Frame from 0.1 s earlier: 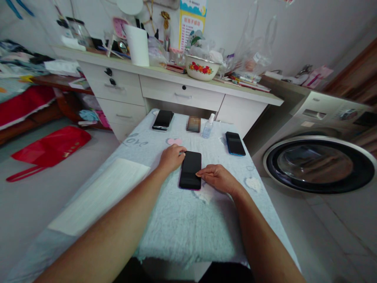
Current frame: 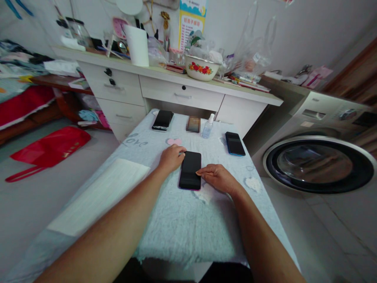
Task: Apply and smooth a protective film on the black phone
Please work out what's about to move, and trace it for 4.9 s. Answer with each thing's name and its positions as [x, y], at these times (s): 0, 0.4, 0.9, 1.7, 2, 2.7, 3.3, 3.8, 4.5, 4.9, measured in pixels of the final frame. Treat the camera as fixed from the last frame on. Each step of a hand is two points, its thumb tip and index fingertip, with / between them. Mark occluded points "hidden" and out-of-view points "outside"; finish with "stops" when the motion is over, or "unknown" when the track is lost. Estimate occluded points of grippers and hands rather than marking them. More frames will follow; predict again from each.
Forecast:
thin cotton swab: [204, 174] [205, 169] [204, 179] [196, 184] [189, 186] [202, 181] [208, 170] [209, 169] [209, 164] [212, 158]
left hand: [183, 154]/[186, 152] [183, 154]/[186, 152] [183, 154]/[186, 152] [183, 155]/[186, 152] [183, 154]/[186, 152] [180, 155]/[183, 154] [183, 160]/[182, 164] [184, 162]/[184, 166] [192, 164]/[191, 156] [196, 164]/[194, 153]
right hand: [202, 175]/[196, 175] [203, 170]/[196, 168] [203, 183]/[199, 185] [196, 185]/[188, 189] [189, 187]/[182, 191] [203, 185]/[193, 188] [207, 171]/[201, 171] [205, 171]/[200, 172] [205, 165]/[202, 163] [210, 160]/[205, 153]

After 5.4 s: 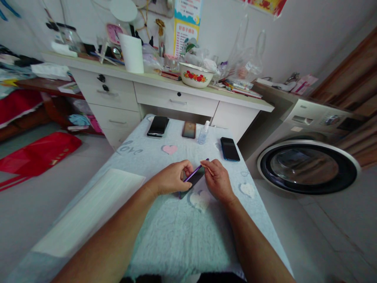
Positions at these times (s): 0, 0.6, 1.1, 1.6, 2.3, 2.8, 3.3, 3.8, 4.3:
black phone with purple edges: [194, 178] [195, 174] [201, 169] [203, 168] [203, 169] [203, 168] [198, 170] stops
thin cotton swab: [207, 168] [206, 170] [197, 174] [200, 173] [201, 174] [196, 177] [211, 169] [215, 167] [203, 172]
left hand: [190, 186]/[192, 176] [182, 184]/[185, 181] [190, 176]/[190, 174] [193, 178]/[191, 174] [193, 181]/[190, 176] [191, 179]/[188, 177] [187, 177]/[187, 174] stops
right hand: [207, 170]/[200, 162] [205, 171]/[199, 164] [196, 175]/[189, 168] [201, 175]/[193, 167] [202, 175]/[194, 168] [197, 179]/[189, 171] [211, 169]/[205, 162] [216, 167]/[210, 160] [202, 172]/[195, 164]

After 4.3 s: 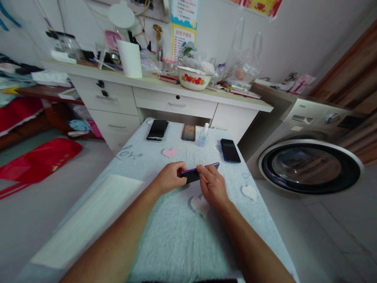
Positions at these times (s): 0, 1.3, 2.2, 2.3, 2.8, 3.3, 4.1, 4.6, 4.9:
thin cotton swab: [203, 175] [197, 178] [192, 181] [191, 181] [196, 180] [205, 174] [193, 178] [185, 179] [198, 175]
left hand: [185, 180]/[185, 177] [189, 179]/[188, 178] [188, 181]/[185, 181] [186, 180]/[185, 181] [186, 180]/[184, 179] [182, 177]/[182, 176] [180, 175]/[177, 174] stops
right hand: [202, 175]/[195, 167] [199, 182]/[191, 172] [191, 180]/[184, 175] [190, 180]/[183, 175] [196, 178]/[189, 172] [204, 173]/[199, 167] [192, 176]/[186, 171] [184, 178]/[178, 175] [197, 174]/[192, 168]

